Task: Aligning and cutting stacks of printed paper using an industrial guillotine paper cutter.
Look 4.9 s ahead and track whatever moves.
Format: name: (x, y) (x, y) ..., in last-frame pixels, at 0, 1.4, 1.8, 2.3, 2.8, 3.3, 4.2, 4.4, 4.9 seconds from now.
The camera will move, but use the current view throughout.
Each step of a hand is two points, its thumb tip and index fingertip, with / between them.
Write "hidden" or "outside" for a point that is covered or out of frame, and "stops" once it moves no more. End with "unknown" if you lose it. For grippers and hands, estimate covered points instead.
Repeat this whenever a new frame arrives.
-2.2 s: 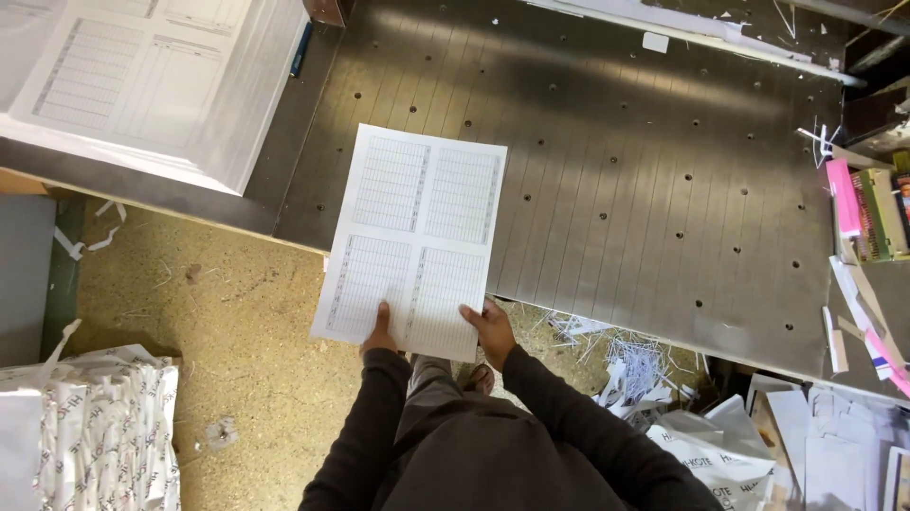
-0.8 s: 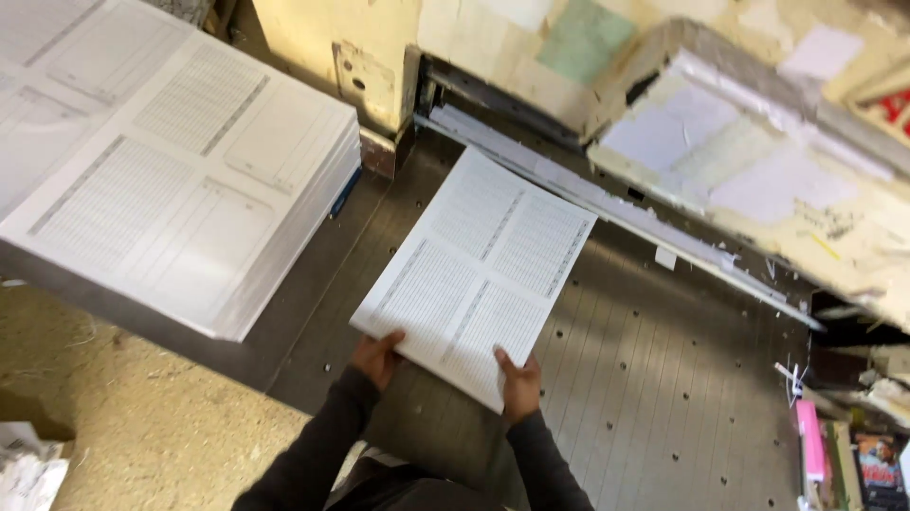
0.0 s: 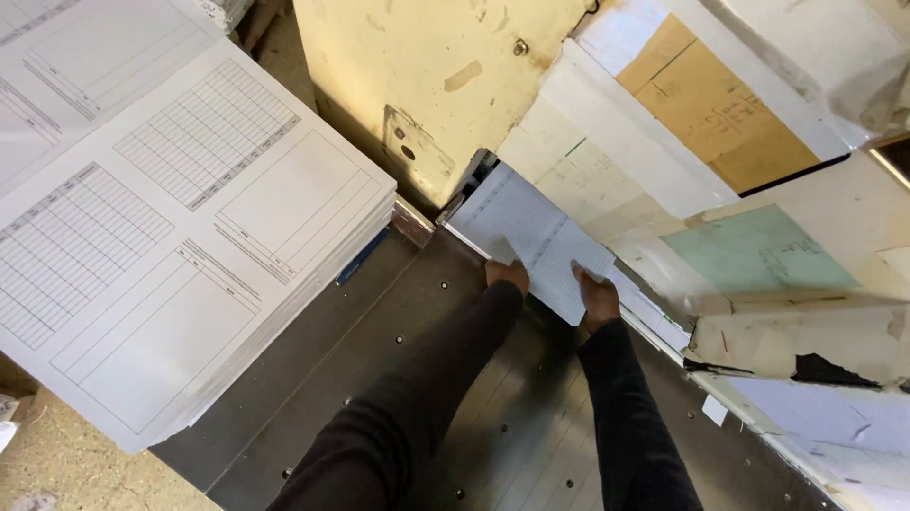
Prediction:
small stack of printed forms: (533, 238) (538, 235) (538, 228) (532, 223) (500, 229) (498, 219) (549, 261) stops
single printed sheet: hidden hidden hidden (534, 216) (544, 214) (551, 216) outside outside outside
left hand: (518, 256)/(507, 260) (510, 280)/(503, 273) (512, 276)/(503, 271) (513, 273)/(505, 268) (514, 269)/(504, 267) (515, 272)/(505, 267) outside outside outside
right hand: (567, 258)/(578, 269) (553, 315)/(577, 305) (535, 287)/(561, 265) (532, 266)/(535, 261) (549, 257)/(552, 259) (550, 260)/(552, 256) outside outside outside

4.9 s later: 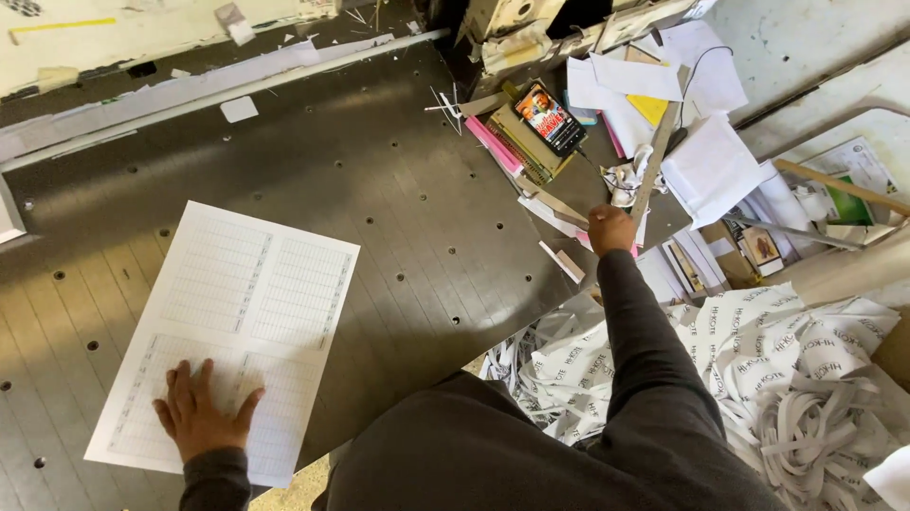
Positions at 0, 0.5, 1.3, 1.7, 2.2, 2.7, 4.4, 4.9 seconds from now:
single printed sheet: (232, 341) (235, 349) (237, 352) (237, 352) (234, 356) (259, 355) stops
small brown cardboard strip: (570, 265) (570, 265) (569, 262) (577, 268) (601, 293) (479, 289) (267, 371) (267, 371)
left hand: (262, 392)/(203, 362) (258, 405)/(207, 366) (256, 411)/(211, 368) (255, 411)/(211, 369) (252, 417)/(210, 371) (401, 333)/(382, 305) unknown
right hand: (597, 215)/(586, 218) (579, 253)/(577, 250) (571, 274)/(570, 266) (574, 270)/(580, 273) (604, 262)/(605, 268) (477, 300)/(471, 294) (117, 395)/(91, 390) outside

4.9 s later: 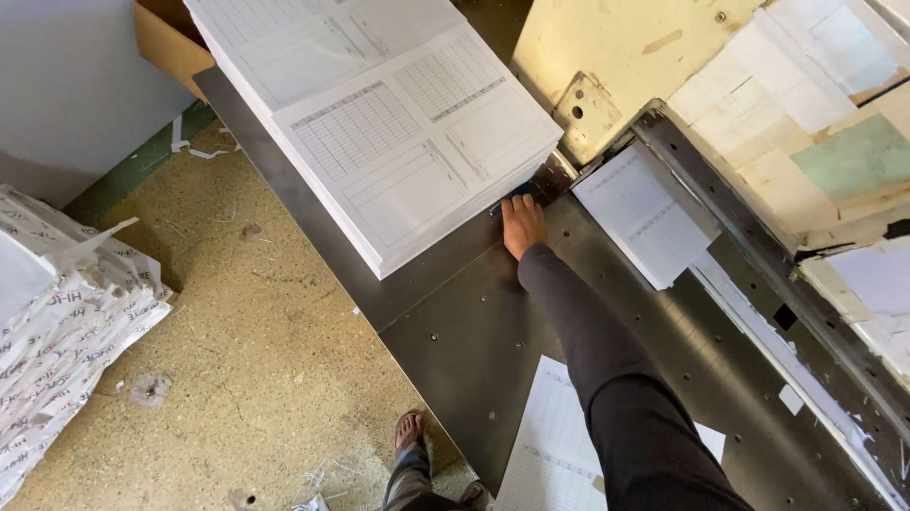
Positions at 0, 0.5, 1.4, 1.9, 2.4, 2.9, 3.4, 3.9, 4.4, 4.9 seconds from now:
small brown cardboard strip: (599, 484) (599, 484) (599, 484) (599, 484) (599, 484) (599, 484) (599, 484) (607, 484) (628, 432) (617, 429)
blue pen: (515, 196) (478, 252) (683, 467) outside outside outside outside outside (657, 495) (652, 494)
right hand: (511, 223)/(507, 205) (489, 256)/(485, 251) outside outside outside outside outside outside (621, 476)/(638, 456) (619, 472)/(627, 454)

